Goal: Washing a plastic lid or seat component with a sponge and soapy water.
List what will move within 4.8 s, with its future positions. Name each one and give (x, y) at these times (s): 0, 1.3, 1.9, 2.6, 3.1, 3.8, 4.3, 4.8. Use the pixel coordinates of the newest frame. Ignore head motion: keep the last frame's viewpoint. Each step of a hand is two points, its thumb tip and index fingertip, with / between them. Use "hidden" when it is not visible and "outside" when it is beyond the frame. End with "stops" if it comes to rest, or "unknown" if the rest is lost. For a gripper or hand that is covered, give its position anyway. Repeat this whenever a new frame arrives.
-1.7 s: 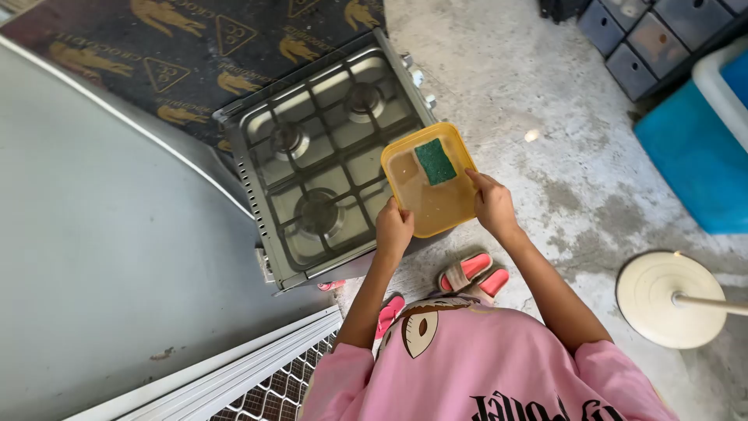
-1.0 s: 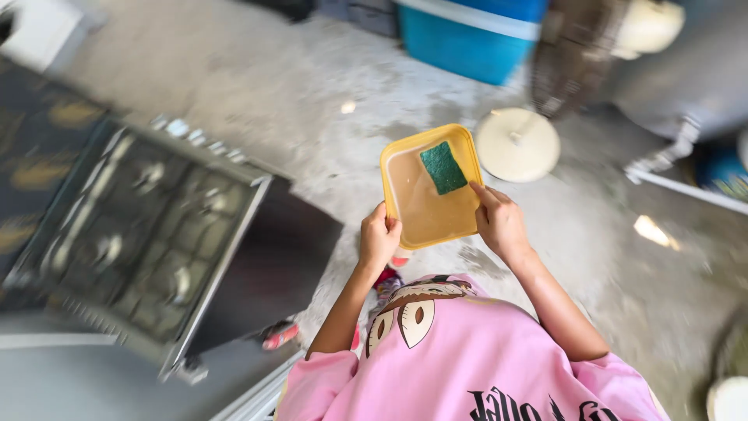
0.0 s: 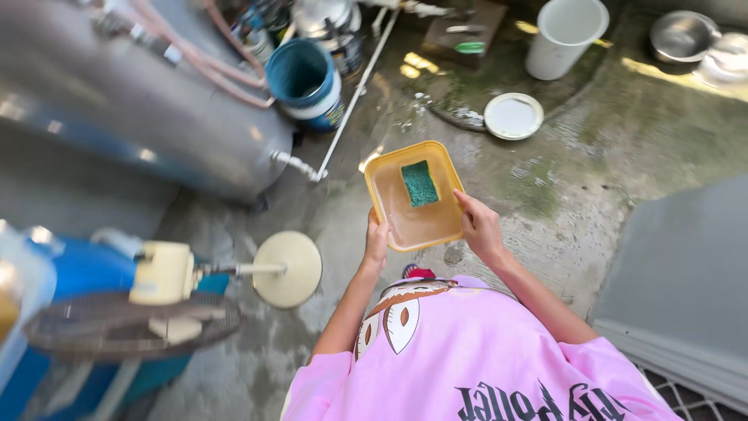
yellow square plastic container: (416, 195) (507, 136) (506, 79) (520, 62) (541, 41) (541, 20) (543, 13) (549, 11)
green and yellow sponge: (420, 184) (521, 131) (524, 53) (537, 50) (570, 2) outside outside outside
left hand: (388, 221)/(385, 201) (474, 151)/(474, 134) (473, 92)/(473, 78) (492, 78)/(488, 65) (515, 44)/(507, 44) (520, 24)/(509, 20) (520, 21)/(509, 16) (528, 14)/(514, 11)
right hand: (467, 213)/(458, 190) (514, 153)/(507, 123) (514, 67)/(518, 29) (525, 48)/(530, 49) outside/(572, 2) outside outside outside

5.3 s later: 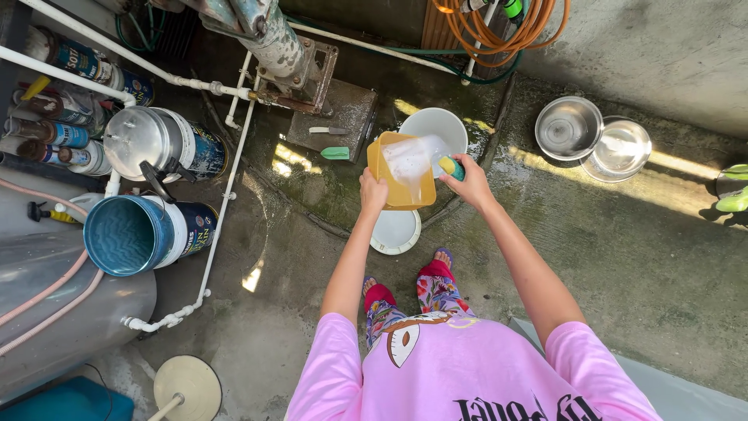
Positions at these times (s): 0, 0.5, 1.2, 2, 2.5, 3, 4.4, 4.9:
yellow square plastic container: (402, 171) (398, 187) (377, 225) (360, 229) (365, 234) (363, 236) (366, 193) (378, 167)
green and yellow sponge: (452, 168) (451, 181) (384, 216) (406, 228) (400, 247) (402, 245) (410, 208) (415, 175)
round white plastic lid: (394, 229) (394, 229) (394, 229) (394, 229) (394, 229) (385, 231) (398, 202) (413, 163)
left hand: (381, 178)/(367, 166) (370, 202)/(361, 184) (354, 239)/(343, 219) (346, 237)/(337, 223) (349, 241)/(344, 226) (345, 243)/(342, 228) (338, 197)/(326, 173) (356, 176)/(345, 147)
right hand: (440, 177)/(451, 157) (442, 185)/(450, 172) (388, 233)/(374, 214) (401, 229)/(408, 221) (399, 255)/(395, 243) (407, 256)/(400, 253) (416, 219)/(409, 213) (422, 184)/(415, 179)

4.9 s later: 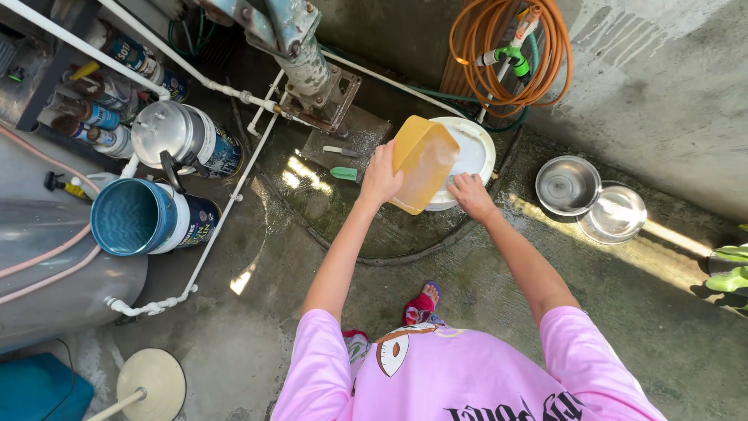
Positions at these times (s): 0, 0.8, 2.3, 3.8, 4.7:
yellow square plastic container: (422, 164) (426, 132) (484, 104) (364, 164) (284, 254)
green and yellow sponge: (452, 184) hidden hidden hidden (357, 211)
round white plastic lid: (460, 160) (465, 167) (465, 154) (438, 149) (323, 206)
left hand: (398, 170)/(391, 140) (404, 133)/(391, 114) (456, 137)/(463, 90) (353, 180)/(329, 173) (268, 282)/(259, 277)
right hand: (458, 194)/(451, 187) (459, 174)/(464, 165) (471, 152)/(469, 150) (441, 189)/(439, 176) (373, 226)/(355, 218)

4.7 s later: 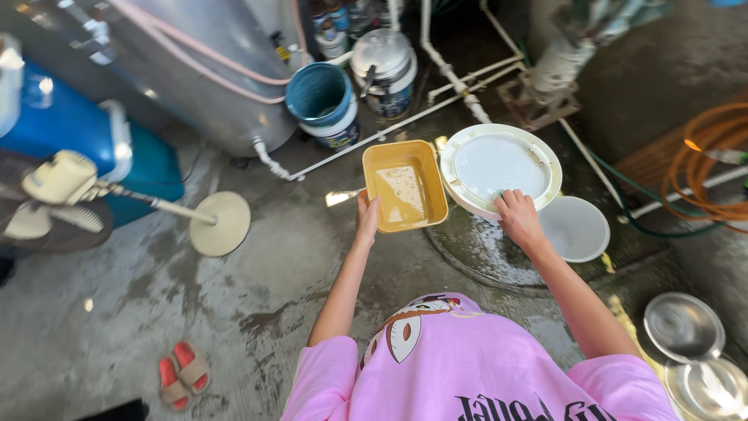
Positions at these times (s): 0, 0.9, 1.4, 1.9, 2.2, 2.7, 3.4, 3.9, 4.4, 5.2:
yellow square plastic container: (404, 186) (299, 221) (307, 197) (332, 180) (345, 171) (341, 179) (277, 229) (212, 319) outside outside
green and yellow sponge: (503, 199) (396, 208) (406, 186) (427, 182) (445, 189) (448, 198) (369, 189) (284, 232) (214, 305) (127, 334)
round white plastic lid: (500, 171) (385, 183) (393, 163) (418, 158) (441, 162) (444, 172) (349, 167) (252, 222) (175, 311) (91, 352)
left hand: (378, 196)/(369, 188) (280, 238)/(273, 233) (294, 220)/(285, 216) (313, 201)/(307, 196) (325, 191)/(320, 186) (322, 195)/(317, 191) (270, 256)/(263, 254) (220, 350)/(217, 348) outside outside
right hand: (502, 221)/(497, 203) (405, 225)/(394, 212) (419, 205)/(405, 191) (439, 200)/(427, 185) (453, 209)/(445, 192) (453, 220)/(445, 203) (387, 203)/(369, 193) (312, 235)/(287, 236) (242, 301)/(217, 312) (149, 323)/(128, 341)

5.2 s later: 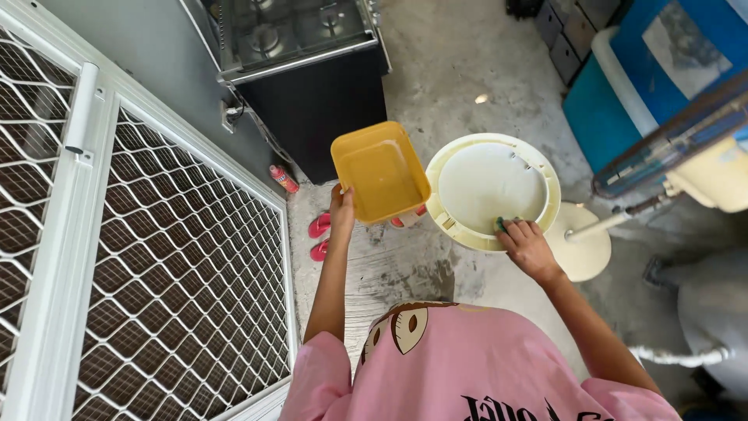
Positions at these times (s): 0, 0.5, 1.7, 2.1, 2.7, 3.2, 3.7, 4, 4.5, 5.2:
yellow square plastic container: (380, 172) (370, 98) outside outside outside hidden hidden hidden hidden hidden
green and yellow sponge: (504, 225) (488, 176) (466, 154) (479, 174) (606, 315) (611, 411) outside outside outside outside
round white plastic lid: (492, 191) (478, 142) (472, 120) (490, 150) (555, 323) (562, 411) outside outside outside outside
left hand: (350, 187)/(347, 180) (341, 117)/(342, 114) (407, 93)/(404, 68) (443, 126)/(456, 125) (539, 258)/(541, 263) (563, 339)/(563, 345) (564, 408)/(561, 412) outside outside outside
right hand: (510, 243)/(498, 228) (495, 198)/(483, 180) (460, 174)/(458, 153) (454, 197)/(472, 170) (577, 319)/(598, 304) (585, 405)/(616, 398) outside outside outside outside

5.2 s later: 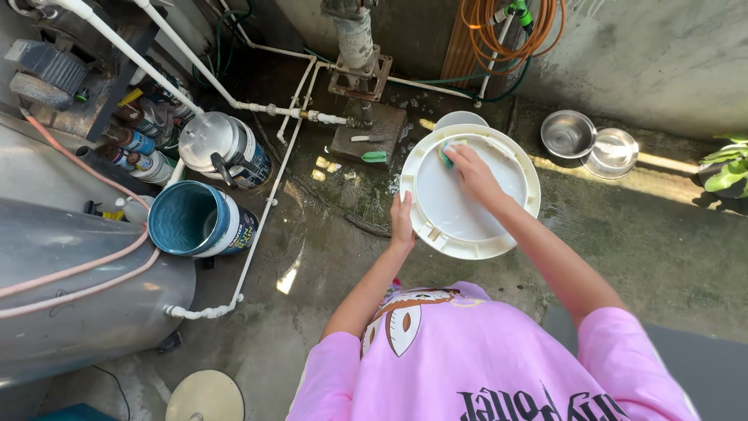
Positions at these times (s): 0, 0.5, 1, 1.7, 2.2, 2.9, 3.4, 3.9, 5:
green and yellow sponge: (449, 153) (435, 141) (430, 134) (420, 115) (404, 143) (411, 118) (411, 129) (404, 161) (416, 173)
round white plastic lid: (470, 191) (458, 162) (458, 147) (473, 149) (463, 141) (463, 139) (466, 142) (452, 122) (450, 121)
left hand: (407, 193)/(411, 184) (399, 161)/(406, 158) (392, 146)/(404, 144) (403, 150)/(413, 149) (394, 146)/(406, 146) (392, 149)/(404, 144) (396, 151)/(406, 147) (388, 145)/(397, 146) (382, 143)/(392, 139)
right hand: (459, 168)/(445, 150) (442, 150)/(431, 131) (446, 150)/(429, 139) (428, 123)/(416, 118) (420, 149)/(403, 145) (427, 129)/(411, 125) (422, 134)/(405, 124) (419, 178)/(406, 170) (428, 185)/(415, 176)

